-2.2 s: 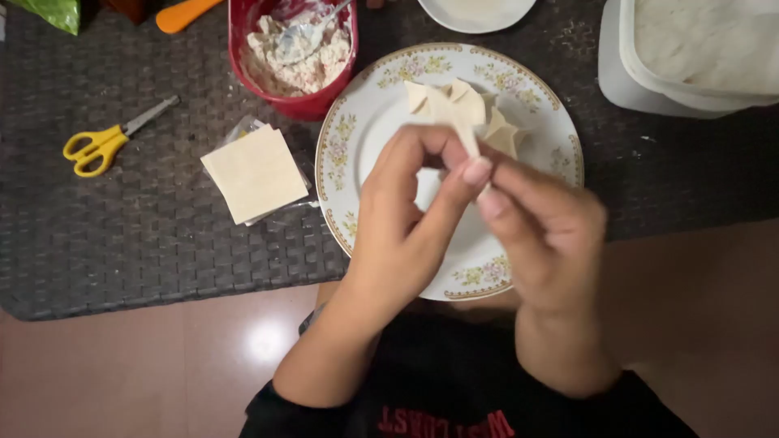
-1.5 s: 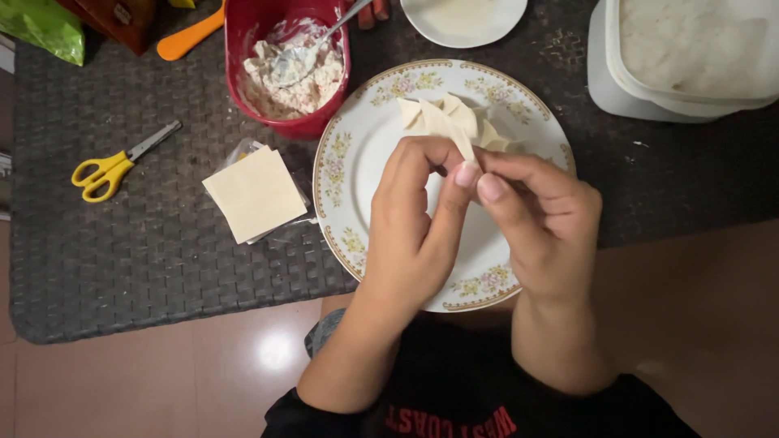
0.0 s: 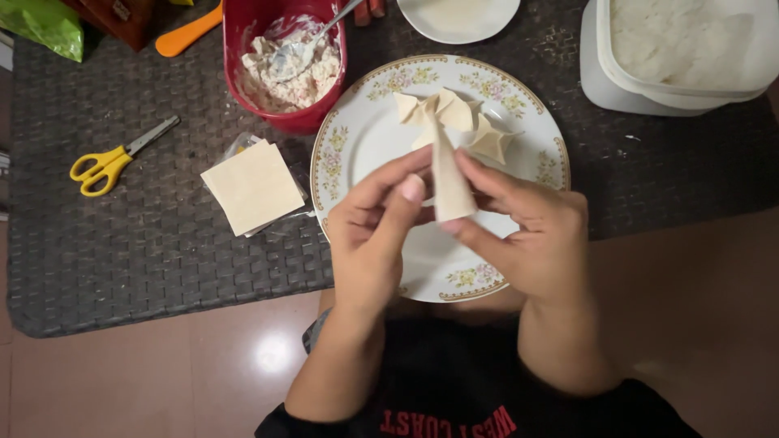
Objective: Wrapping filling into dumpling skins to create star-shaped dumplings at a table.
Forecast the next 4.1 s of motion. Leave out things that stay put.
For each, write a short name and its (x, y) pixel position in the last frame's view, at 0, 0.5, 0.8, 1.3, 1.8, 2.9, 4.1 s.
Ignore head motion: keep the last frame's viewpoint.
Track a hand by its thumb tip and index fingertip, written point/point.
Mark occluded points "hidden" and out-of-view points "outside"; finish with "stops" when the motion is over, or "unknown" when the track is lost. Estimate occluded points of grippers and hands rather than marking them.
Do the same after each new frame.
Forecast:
square dumpling wrapper: (452, 180) (466, 183) (462, 182) (475, 170) (495, 174) (425, 196) (436, 197)
square dumpling wrapper: (443, 180) (461, 183) (458, 181) (454, 170) (276, 168) (242, 187) (242, 187)
left hand: (415, 186)/(428, 152) (457, 221)/(442, 172) (451, 210)/(439, 174) (452, 197)/(446, 193) (209, 159)/(213, 163) (407, 218)/(403, 193) (411, 241)/(401, 221)
right hand: (445, 217)/(465, 151) (453, 214)/(468, 154) (452, 218)/(466, 153) (477, 190)/(470, 155) (543, 160)/(517, 145) (455, 214)/(445, 196) (469, 192)/(450, 164)

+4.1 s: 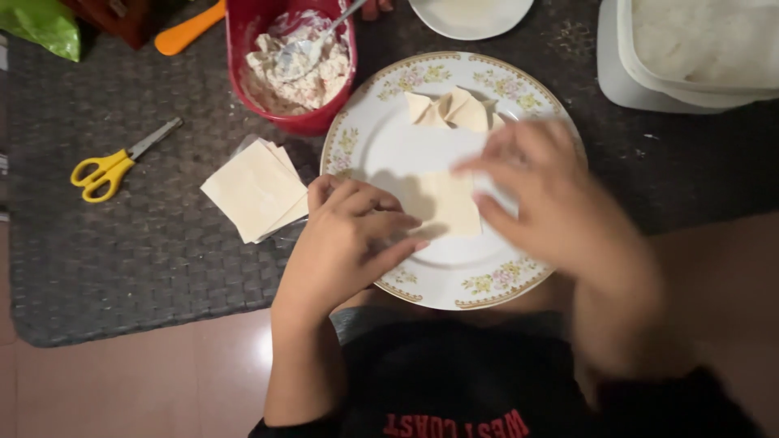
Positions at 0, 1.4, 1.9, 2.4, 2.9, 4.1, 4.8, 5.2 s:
metal spoon: (325, 34) (322, 31) (324, 54) (387, 20) (511, 208) (526, 161) (516, 171) (517, 170)
left hand: (418, 253)/(408, 232) (205, 174)/(256, 156) (209, 174)/(257, 161) (217, 174)/(257, 159) (296, 182)/(290, 156) (405, 230)/(423, 197) (412, 224)/(443, 193) (413, 229)/(441, 194)
right hand: (478, 200)/(459, 173) outside/(321, 19) (317, 1)/(325, 41) outside (557, 245)/(547, 230) (576, 143)/(550, 158) (545, 163)/(528, 167) (548, 164)/(534, 169)

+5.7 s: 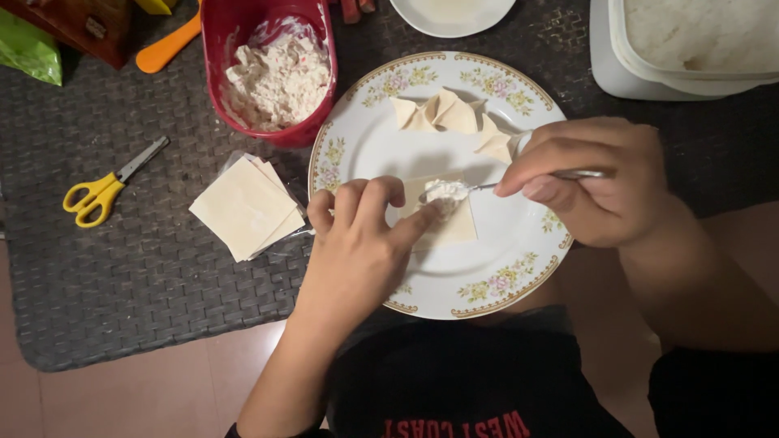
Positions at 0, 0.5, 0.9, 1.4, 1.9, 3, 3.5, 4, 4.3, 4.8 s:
metal spoon: (497, 186) (524, 167) (530, 194) (525, 197) (527, 191) (530, 152) (537, 146) (553, 146) (531, 153) (555, 137)
left hand: (403, 236)/(435, 209) (406, 252)/(432, 217) (408, 257)/(403, 223) (443, 271)/(421, 227) (438, 259)/(419, 220) (450, 262)/(430, 212) (443, 266)/(429, 218) (443, 265)/(425, 217) (445, 267)/(426, 218) (451, 269)/(438, 210)
right hand: (519, 183)/(509, 182) (582, 136)/(548, 154) (557, 152)/(548, 168) (554, 159)/(550, 177) (577, 148)/(560, 175) (589, 94)/(557, 141) (608, 78)/(573, 130) (629, 74)/(589, 131) (586, 88)/(556, 139) (636, 65)/(593, 123)

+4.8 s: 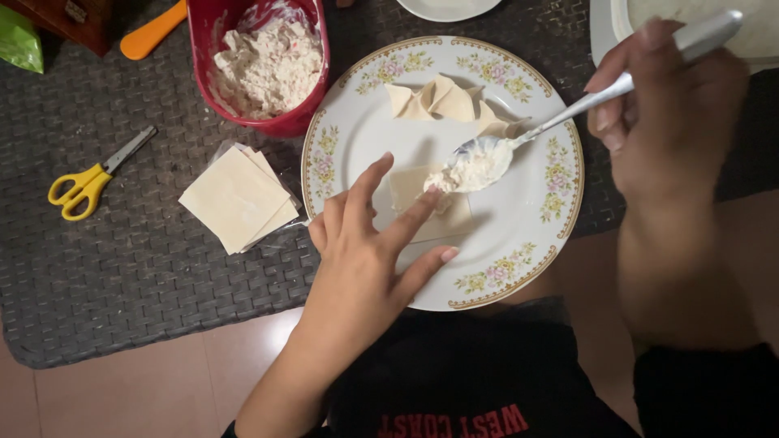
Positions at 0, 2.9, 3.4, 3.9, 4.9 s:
metal spoon: (560, 118) (268, 94) (261, 121) stops
left hand: (450, 258)/(436, 197) outside (103, 297)/(84, 276) (418, 311)/(403, 240) (422, 308)/(403, 232)
right hand: (648, 38)/(600, 103) (317, 130)/(289, 120) (318, 82)/(273, 38) outside outside

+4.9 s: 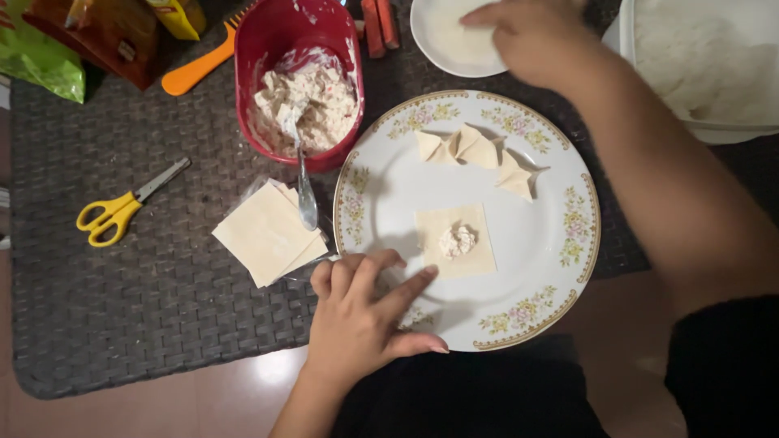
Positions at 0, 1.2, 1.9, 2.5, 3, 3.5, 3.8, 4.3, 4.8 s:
right hand: (502, 38)/(470, 30) (495, 212)/(463, 227) (525, 202)/(485, 224) (508, 206)/(468, 229) (497, 45)/(485, 24) (567, 144)/(509, 123) (533, 245)/(486, 223) (536, 306)/(498, 270) (524, 300)/(489, 260)

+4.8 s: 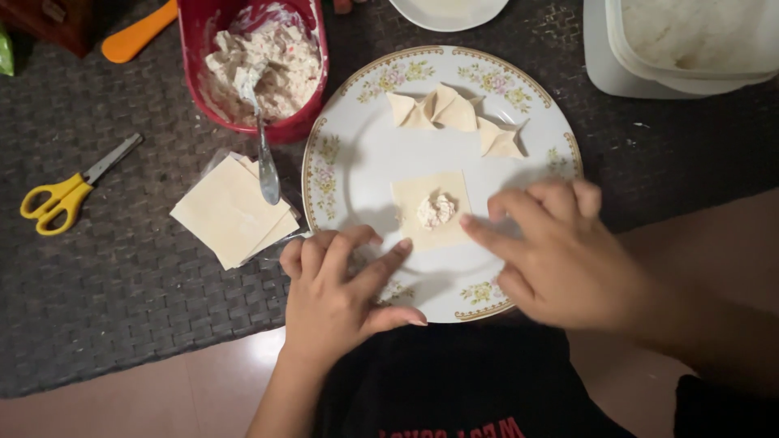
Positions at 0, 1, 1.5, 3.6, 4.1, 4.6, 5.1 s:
left hand: (427, 320)/(402, 245) (427, 325)/(404, 248) (384, 323)/(362, 265) (393, 323)/(363, 268) (337, 373)/(344, 254) (352, 360)/(349, 254) (353, 354)/(352, 255)
right hand: (504, 267)/(467, 228) outside (446, 226)/(403, 204) (548, 18)/(506, 9) (474, 253)/(419, 256) (491, 254)/(448, 251) (480, 251)/(434, 252)

